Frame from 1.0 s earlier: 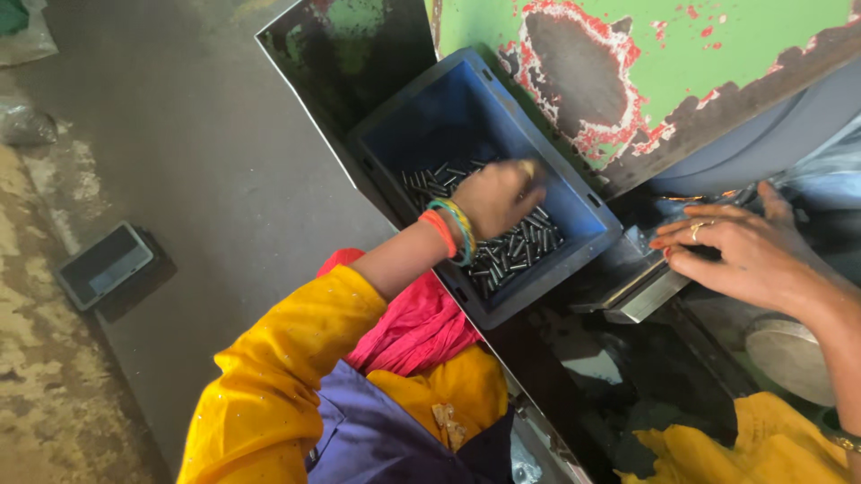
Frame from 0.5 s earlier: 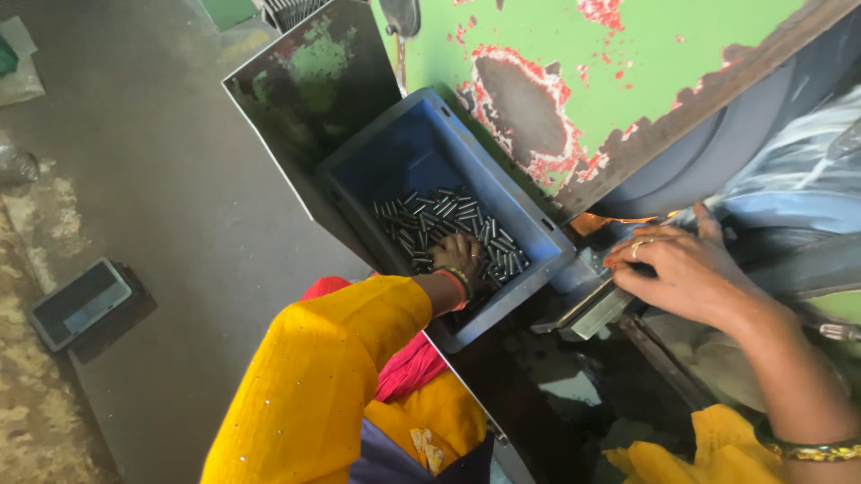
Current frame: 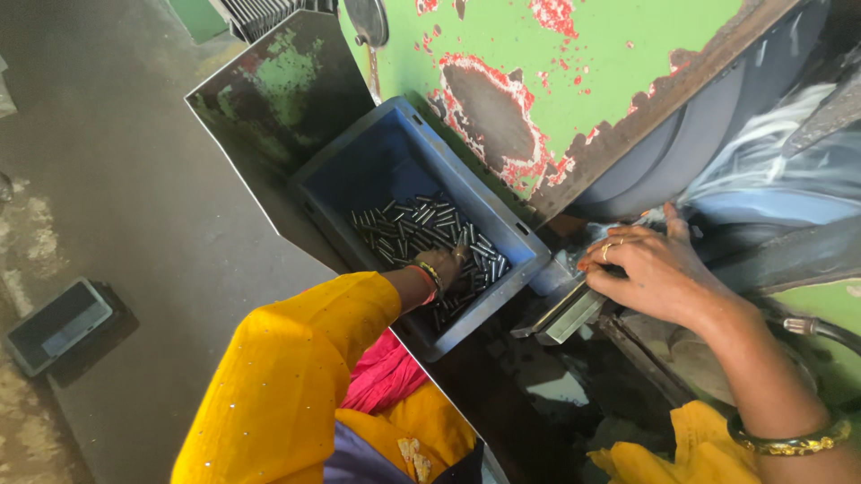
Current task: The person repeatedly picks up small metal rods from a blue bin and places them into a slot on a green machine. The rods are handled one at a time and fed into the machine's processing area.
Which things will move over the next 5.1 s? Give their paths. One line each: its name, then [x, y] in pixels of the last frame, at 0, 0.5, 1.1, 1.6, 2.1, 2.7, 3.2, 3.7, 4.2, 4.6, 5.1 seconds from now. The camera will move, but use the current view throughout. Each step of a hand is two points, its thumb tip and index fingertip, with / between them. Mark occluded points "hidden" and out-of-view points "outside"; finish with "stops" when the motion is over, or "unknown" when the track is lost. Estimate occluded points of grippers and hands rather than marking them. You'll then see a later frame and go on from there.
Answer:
handful of small metal rods: [457, 255] [466, 237] [442, 237] [507, 270] [543, 269] [556, 275] [450, 257] [504, 259] [498, 254] [544, 272] [545, 271]
left hand: [456, 268]/[461, 252] [470, 245]/[472, 249] [441, 223]/[458, 208] [514, 264]/[528, 255] [571, 287]/[566, 277] [574, 249]/[581, 256] [445, 237]/[462, 241] [507, 265]/[522, 239] [503, 260]/[515, 242] [566, 292]/[571, 279] [544, 267]/[566, 255]
right hand: [592, 278]/[585, 267] [595, 278]/[586, 264] [598, 277]/[594, 264] [602, 271]/[600, 263] [600, 267]/[599, 257] [582, 289]/[587, 260] [598, 275]/[594, 265] [604, 270]/[598, 263] [606, 268]/[598, 261] [607, 265]/[599, 255] [586, 293]/[587, 266]

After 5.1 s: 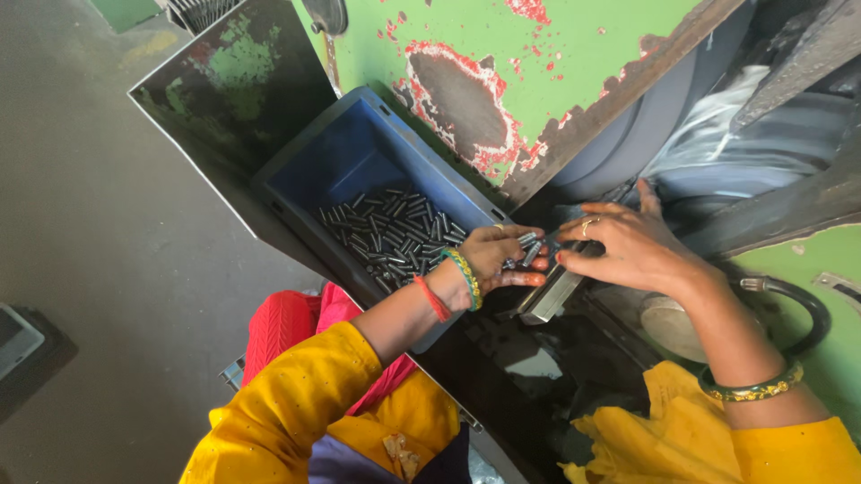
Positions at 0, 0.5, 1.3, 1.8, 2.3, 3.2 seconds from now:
handful of small metal rods: [526, 250] [522, 249] [527, 251] [526, 265] [509, 261] [527, 267]
left hand: [525, 247]/[543, 234] [528, 261]/[537, 235] [521, 238]/[540, 228] [547, 271]/[551, 265] [507, 250]/[524, 241] [538, 226]/[552, 240]
right hand: [567, 267]/[563, 243] [577, 249]/[571, 238] [567, 262]/[564, 244] [575, 246]/[567, 239] [570, 257]/[563, 248] [562, 266]/[564, 248]

